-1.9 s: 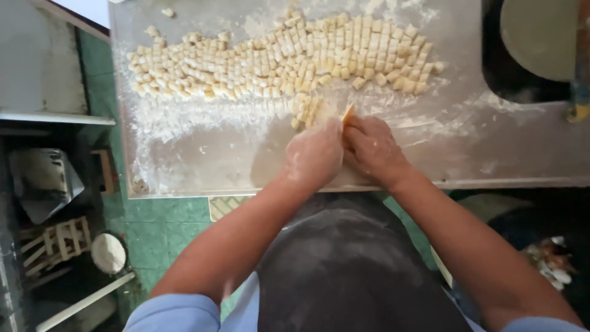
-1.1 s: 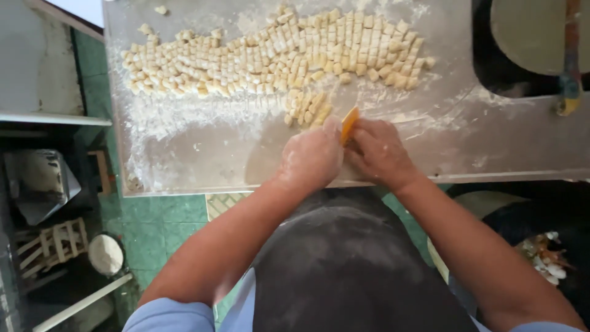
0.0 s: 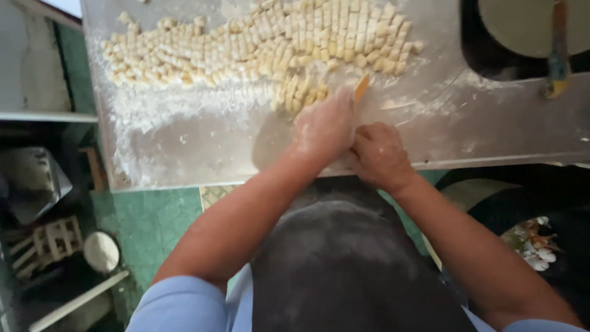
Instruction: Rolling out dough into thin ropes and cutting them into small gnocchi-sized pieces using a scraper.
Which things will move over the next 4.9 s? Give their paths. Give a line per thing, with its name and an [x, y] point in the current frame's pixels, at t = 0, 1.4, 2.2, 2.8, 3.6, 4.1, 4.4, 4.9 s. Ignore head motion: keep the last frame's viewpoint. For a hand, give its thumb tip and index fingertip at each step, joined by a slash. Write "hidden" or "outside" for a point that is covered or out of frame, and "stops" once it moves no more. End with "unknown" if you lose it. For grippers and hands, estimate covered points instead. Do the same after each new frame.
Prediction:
orange plastic dough scraper: [360, 90] [225, 117] [132, 32] [168, 17] [195, 46] [230, 58] [218, 20] [229, 120]
pile of small cut dough pieces: [264, 48] [264, 48] [256, 56] [277, 44] [308, 40] [313, 42] [309, 47] [284, 42]
left hand: [345, 108]/[342, 109] [211, 127]/[218, 135] [134, 48]/[142, 46] [154, 28]/[159, 25] [207, 63]/[207, 61] [235, 71]/[231, 67] [230, 37]/[222, 36] [226, 119]/[223, 116]
right hand: [348, 155]/[352, 146] [270, 121]/[273, 97] [137, 58]/[133, 35] [179, 25]/[187, 0] [214, 58]/[204, 23] [225, 35]/[217, 5] [226, 7]/outside [275, 41]/[273, 6]

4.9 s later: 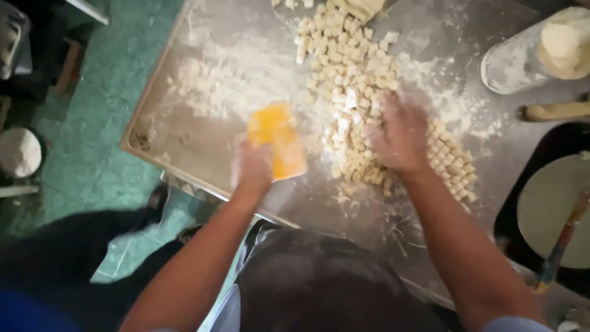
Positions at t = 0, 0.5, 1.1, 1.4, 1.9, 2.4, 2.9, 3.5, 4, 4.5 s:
orange plastic dough scraper: [277, 140] [330, 102] [364, 110] [351, 101] [368, 104] [287, 160] [327, 119] [359, 105] [275, 97] [278, 100]
pile of small cut dough pieces: [369, 111] [379, 108] [373, 89] [388, 100] [373, 73] [387, 100] [381, 84] [373, 62] [361, 73] [358, 81]
left hand: [277, 139]/[274, 132] [319, 124]/[319, 117] [364, 134]/[362, 125] [334, 135]/[341, 121] [365, 125]/[361, 115] [282, 166]/[279, 157] [317, 130]/[314, 128] [350, 116]/[340, 107] [268, 101]/[266, 92] [270, 105]/[268, 92]
right hand: [374, 118]/[388, 88] [412, 104]/[421, 79] [396, 138]/[411, 107] [430, 112]/[426, 91] [395, 118]/[401, 89] [392, 208]/[426, 181] [405, 135]/[421, 110] [381, 107]/[396, 78] [357, 89]/[364, 63] [379, 81]/[386, 77]

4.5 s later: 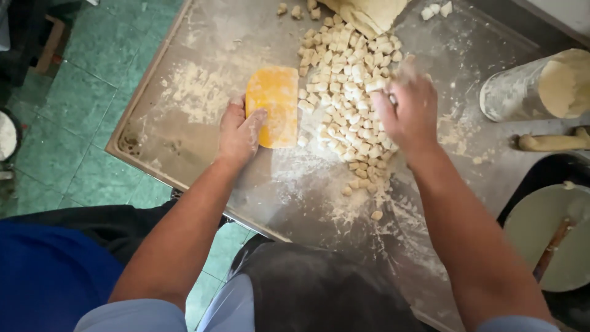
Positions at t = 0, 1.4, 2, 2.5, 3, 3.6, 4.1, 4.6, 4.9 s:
orange plastic dough scraper: [273, 107] [279, 108] [282, 111] [281, 109] [283, 110] [314, 98] [304, 94] [280, 110] [282, 111]
pile of small cut dough pieces: [355, 92] [344, 115] [337, 108] [332, 108] [326, 111] [333, 125] [340, 122] stops
left hand: [265, 112]/[263, 98] [267, 114]/[263, 102] [269, 116]/[263, 99] [269, 115]/[262, 96] [270, 115]/[262, 97] [298, 105]/[287, 91] [294, 109]/[287, 99] [269, 115]/[262, 100] [270, 116]/[262, 100]
right hand: [377, 96]/[383, 92] [350, 66]/[339, 34] [361, 78]/[357, 70] [358, 85]/[353, 83] [340, 94]/[329, 81] [307, 11]/[300, 7] unknown

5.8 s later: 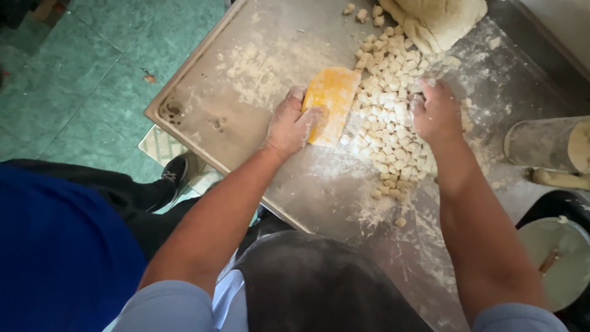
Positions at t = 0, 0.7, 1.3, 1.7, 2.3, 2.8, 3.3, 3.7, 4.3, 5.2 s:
orange plastic dough scraper: [331, 105] [329, 104] [326, 140] [378, 117] [292, 120] [278, 121] [286, 123] [285, 124] [280, 123] [280, 128]
pile of small cut dough pieces: [396, 111] [390, 115] [402, 119] [407, 105] [402, 110] [404, 106] [380, 114] [387, 115] [386, 113] [379, 121]
left hand: [315, 110]/[310, 94] [315, 108]/[311, 92] [315, 151]/[312, 140] [373, 132]/[362, 114] [278, 123]/[276, 112] [268, 128]/[271, 117] [272, 128]/[266, 112] [272, 132]/[271, 119] [266, 128]/[264, 113] [266, 131]/[264, 118]
right hand: [417, 99]/[419, 81] [426, 104]/[432, 90] [376, 188]/[415, 167] [399, 128]/[418, 105] [364, 82]/[361, 67] [365, 77]/[372, 75] [388, 83]/[386, 73] [401, 92]/[401, 91] [395, 73]/[399, 65] [338, 46]/[342, 16]

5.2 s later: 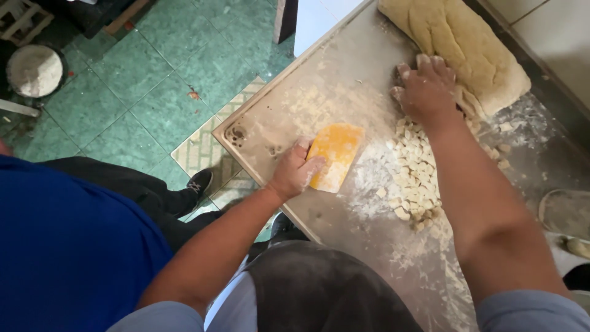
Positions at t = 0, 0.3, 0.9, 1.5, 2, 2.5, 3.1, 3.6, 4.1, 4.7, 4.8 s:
orange plastic dough scraper: [334, 157] [335, 154] [335, 155] [336, 154] [340, 152] [341, 153] [339, 153] [342, 156] stops
pile of small cut dough pieces: [429, 166] [431, 169] [442, 163] [434, 158] [434, 153] [423, 148] [417, 149] [427, 151] [429, 148] stops
right hand: [394, 92]/[402, 68] [403, 94]/[414, 96] [426, 114]/[429, 113] [450, 134]/[458, 125] [408, 148]/[421, 134] [412, 164]/[434, 137] [425, 174]/[444, 161] [421, 187]/[447, 170] [431, 195]/[457, 177] [416, 185]/[449, 160] [419, 181]/[455, 155]

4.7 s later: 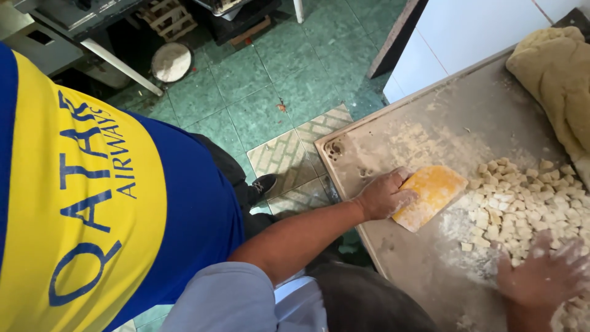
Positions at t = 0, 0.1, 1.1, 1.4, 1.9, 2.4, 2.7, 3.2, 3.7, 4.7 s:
pile of small cut dough pieces: [527, 214] [528, 215] [530, 218] [531, 219] [531, 218] [521, 217] [531, 223] [555, 229] [576, 228] [559, 237]
right hand: [500, 251]/[549, 235] [505, 247]/[558, 232] [530, 244]/[562, 245] [522, 255]/[545, 256] [515, 254]/[543, 248] [519, 248]/[549, 242] [500, 267]/[539, 251] [504, 236]/[544, 222] [496, 186]/[501, 172] [468, 215]/[496, 197]

